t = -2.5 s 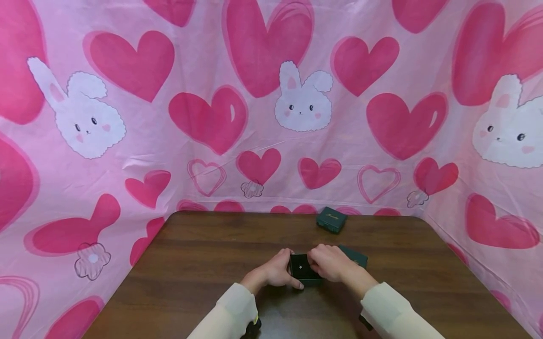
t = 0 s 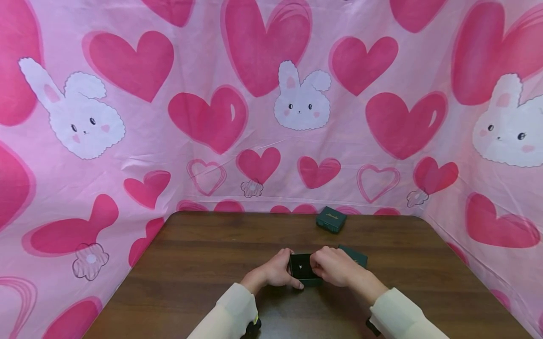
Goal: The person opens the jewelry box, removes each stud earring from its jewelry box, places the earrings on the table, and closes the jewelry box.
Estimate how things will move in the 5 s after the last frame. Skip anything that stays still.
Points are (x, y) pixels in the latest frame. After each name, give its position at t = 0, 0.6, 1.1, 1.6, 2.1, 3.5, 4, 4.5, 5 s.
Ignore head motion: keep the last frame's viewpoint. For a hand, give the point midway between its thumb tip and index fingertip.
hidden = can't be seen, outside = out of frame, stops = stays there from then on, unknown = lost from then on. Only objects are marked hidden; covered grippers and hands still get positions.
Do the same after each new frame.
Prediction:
right hand: (314, 276) (316, 277) (319, 276) (321, 278) (322, 279) (323, 285) (323, 286) (322, 289) (319, 295)

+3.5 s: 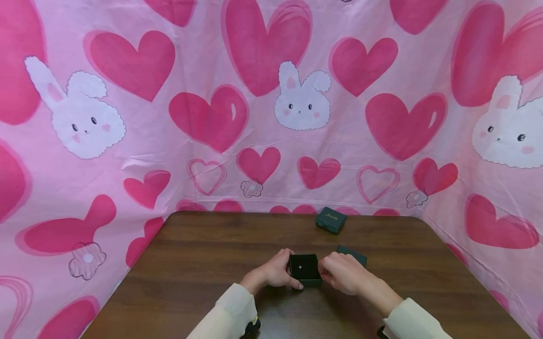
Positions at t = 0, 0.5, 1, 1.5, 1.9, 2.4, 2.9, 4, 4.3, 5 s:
right hand: (323, 283) (323, 285) (322, 288) (318, 293) (315, 297) (311, 304) (310, 308) (308, 311) (310, 311) (309, 304)

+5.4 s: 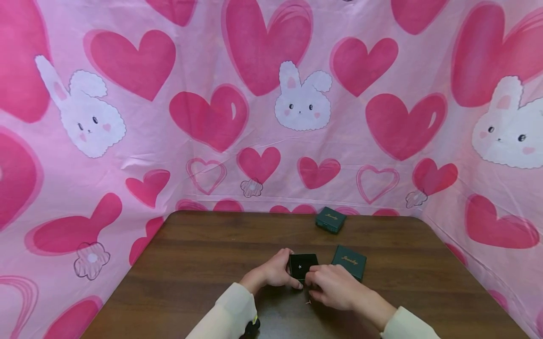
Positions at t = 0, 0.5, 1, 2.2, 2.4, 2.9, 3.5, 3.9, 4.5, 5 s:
right hand: (310, 298) (312, 296) (313, 294) (318, 290) (318, 291) (317, 289) (316, 286) (313, 283) (310, 279) (302, 274)

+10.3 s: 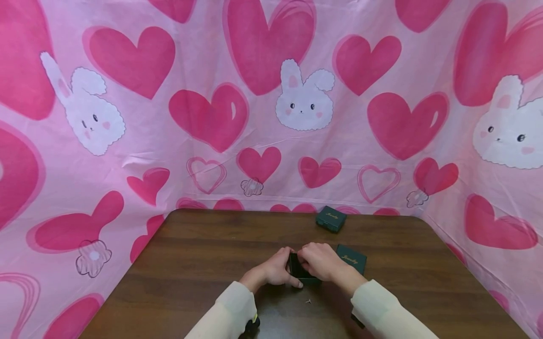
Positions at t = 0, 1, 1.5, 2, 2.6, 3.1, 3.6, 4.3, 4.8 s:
right hand: (301, 270) (306, 272) (306, 274) (309, 272) (315, 271) (319, 269) (321, 272) (322, 277) (323, 280)

